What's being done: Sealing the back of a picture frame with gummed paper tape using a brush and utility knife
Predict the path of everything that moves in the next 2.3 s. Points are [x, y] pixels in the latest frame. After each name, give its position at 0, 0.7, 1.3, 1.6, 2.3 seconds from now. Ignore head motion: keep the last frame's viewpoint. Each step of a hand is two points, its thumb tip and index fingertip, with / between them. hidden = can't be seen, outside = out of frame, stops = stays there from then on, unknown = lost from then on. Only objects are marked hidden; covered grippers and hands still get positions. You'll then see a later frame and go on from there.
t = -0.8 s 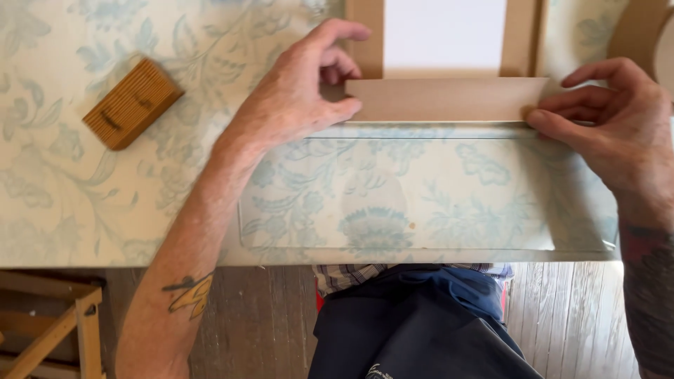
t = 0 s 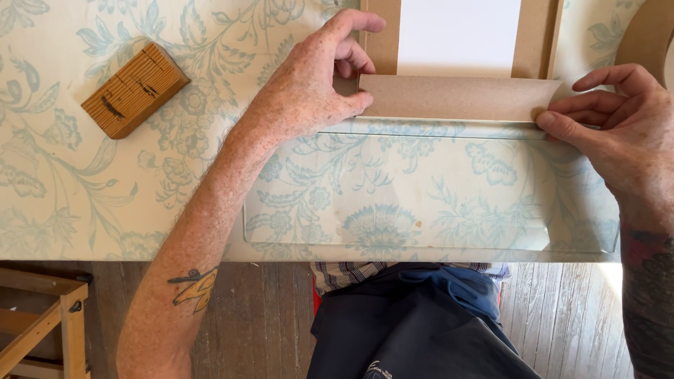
left hand: [366, 102]/[382, 30] [364, 103]/[383, 33] [365, 119]/[377, 47] [360, 132]/[339, 94] [360, 114]/[351, 122]

